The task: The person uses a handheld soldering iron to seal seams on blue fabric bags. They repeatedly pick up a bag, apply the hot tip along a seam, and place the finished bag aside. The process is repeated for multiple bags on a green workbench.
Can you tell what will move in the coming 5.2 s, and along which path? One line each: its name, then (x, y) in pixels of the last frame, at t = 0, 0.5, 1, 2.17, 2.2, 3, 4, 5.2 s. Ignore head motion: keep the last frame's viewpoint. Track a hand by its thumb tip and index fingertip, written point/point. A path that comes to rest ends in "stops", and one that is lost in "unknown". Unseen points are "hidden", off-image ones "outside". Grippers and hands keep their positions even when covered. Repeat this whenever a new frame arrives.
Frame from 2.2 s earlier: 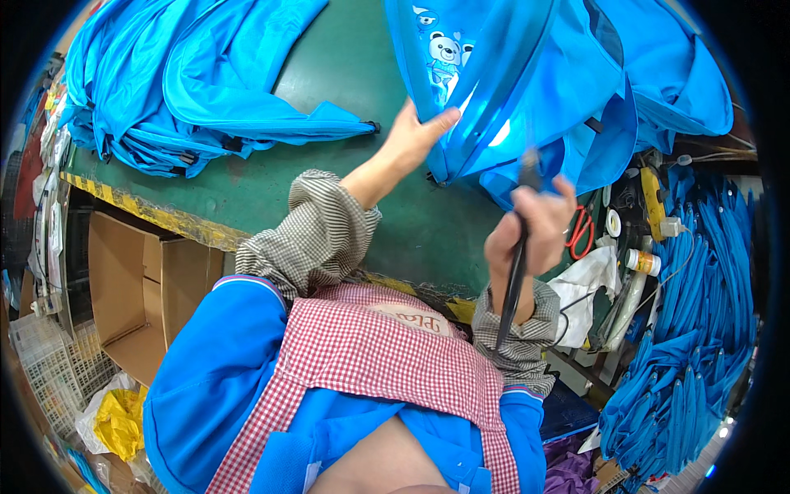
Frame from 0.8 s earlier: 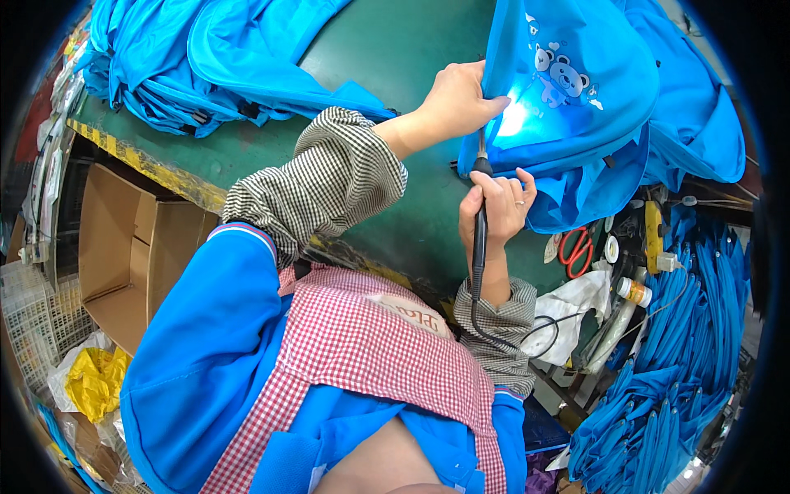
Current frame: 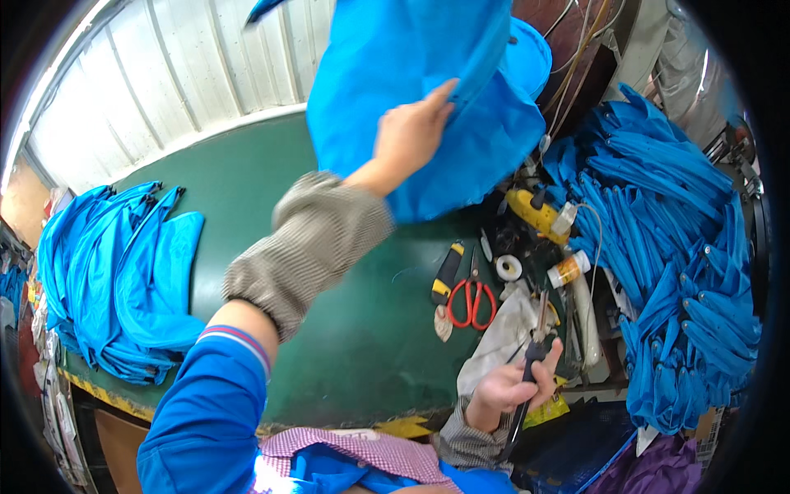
black soldering iron: (535, 358) (501, 325) (412, 305) (345, 236) (344, 237) (336, 310) (326, 302) (337, 352)
blue fabric bag with bear print: (154, 284) (154, 284) (154, 284) (288, 206) (292, 210) (294, 228) (287, 234) (313, 224)
left hand: (440, 108)/(443, 84) (425, 219)/(434, 181) (233, 346)/(247, 340) (298, 287)/(293, 275) (302, 291)/(298, 277) (307, 289)/(301, 272) (286, 283)/(279, 261) (316, 289)/(309, 268)
right hand: (533, 388)/(534, 364) (512, 349)/(507, 331) (435, 327)/(427, 306) (300, 242)/(326, 231) (299, 243)/(324, 231) (320, 322)/(330, 296) (293, 301)/(322, 269) (341, 357)/(337, 353)

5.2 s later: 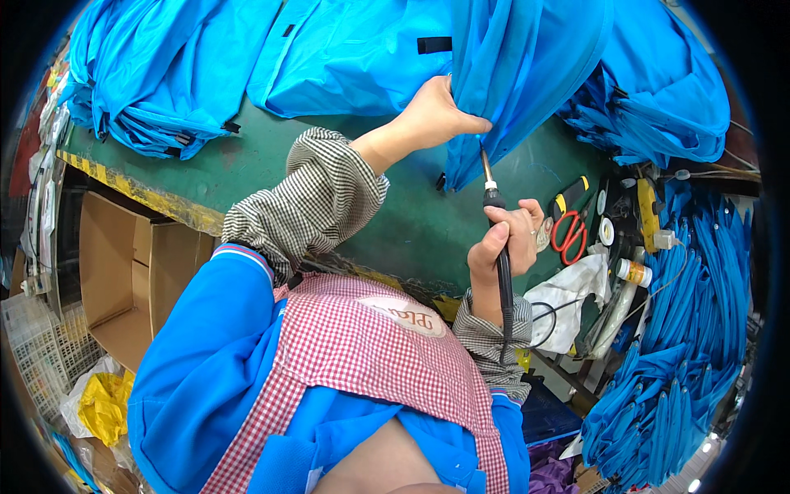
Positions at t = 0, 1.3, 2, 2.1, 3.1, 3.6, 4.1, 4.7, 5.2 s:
black soldering iron: (495, 210) (684, 204) (530, 34) (543, 43) (493, 210) (581, 180) (573, 180) (474, 192) (602, 265)
blue fabric bag with bear print: (475, 62) (544, 57) (511, 72) (512, 82) (528, 91) (527, 86) (536, 78) (553, 83) (598, 94)
left hand: (489, 128)/(486, 102) outside (458, 124)/(452, 101) (462, 128)/(457, 111) (476, 132)/(473, 124) (467, 106)/(446, 82) (450, 111)/(448, 94) (475, 104)/(474, 86) (516, 150)/(504, 131)
right hand: (499, 218)/(492, 211) (656, 110)/(674, 123) (493, 27)/(499, 12) (497, 32)/(513, 20) (491, 218)/(486, 209) (519, 160)/(542, 147) (544, 156)/(564, 150) (471, 199)/(470, 190) (591, 308)/(599, 272)

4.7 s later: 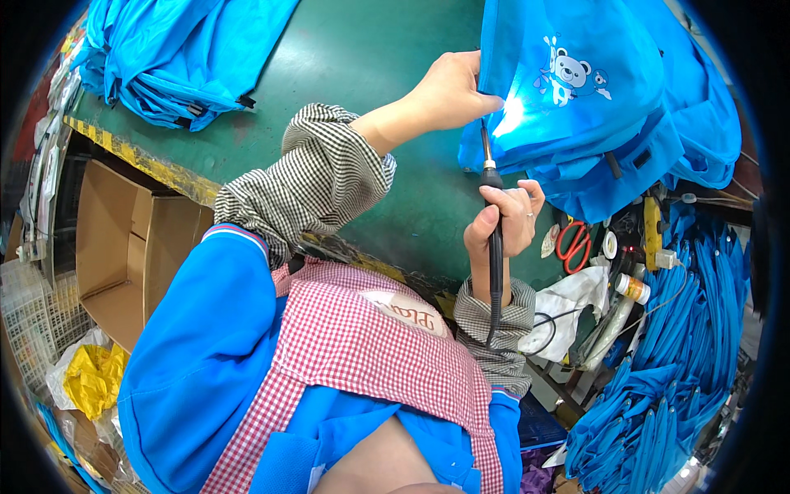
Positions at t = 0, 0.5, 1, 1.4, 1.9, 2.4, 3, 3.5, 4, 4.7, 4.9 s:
black soldering iron: (491, 189) (610, 274) (612, 330) (619, 303) (587, 208) (562, 189) (571, 150) (578, 104) (562, 90) (583, 198) (512, 213)
blue fabric bag with bear print: (574, 93) (624, 110) (681, 67) (668, 65) stops
blue fabric bag with bear print: (185, 43) (185, 43) (185, 43) (185, 43) (153, 10) outside hidden (500, 14) (469, 22) (512, 58) (517, 68)
left hand: (498, 104)/(498, 86) (532, 154)/(522, 134) (687, 133)/(672, 122) (617, 139)/(638, 128) (126, 86)/(119, 81) (133, 36)/(135, 44) outside (473, 147)/(468, 120) (476, 122)/(474, 95) (496, 133)/(487, 95) (499, 134)/(491, 99)
right hand: (488, 195)/(487, 187) (596, 315)/(605, 281) (603, 353)/(610, 336) (613, 330)/(616, 309) (592, 238)/(591, 208) (571, 208)/(565, 188) (562, 170)/(572, 138) (531, 65)/(563, 84) (508, 64)/(544, 74) (561, 188)/(573, 173) (513, 218)/(510, 211)

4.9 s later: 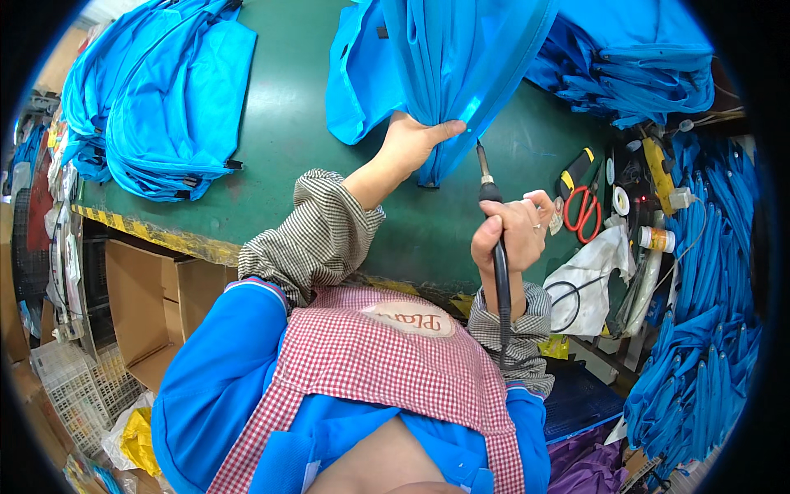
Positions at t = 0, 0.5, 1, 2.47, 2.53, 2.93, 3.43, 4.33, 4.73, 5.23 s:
black soldering iron: (491, 204) (515, 194) (500, 161) (510, 156) (510, 155) (534, 212) (478, 196) (750, 267) (538, 45) (509, 23)
blue fabric bag with bear print: (438, 62) (441, 61) (456, 60) (470, 74) (470, 73) (470, 70) (476, 68) (443, 16) (468, 36) (493, 55)
left hand: (465, 127)/(450, 94) (461, 123)/(449, 94) (431, 98)/(422, 72) (479, 127)/(463, 91) (476, 128)/(462, 101) (480, 128)/(461, 84) (484, 131)/(466, 87) unknown
right hand: (494, 208)/(490, 202) (500, 187)/(512, 174) (466, 136)/(505, 129) (475, 134)/(511, 127) (475, 134)/(510, 126) (519, 241)/(529, 209) (478, 198)/(471, 191) unknown

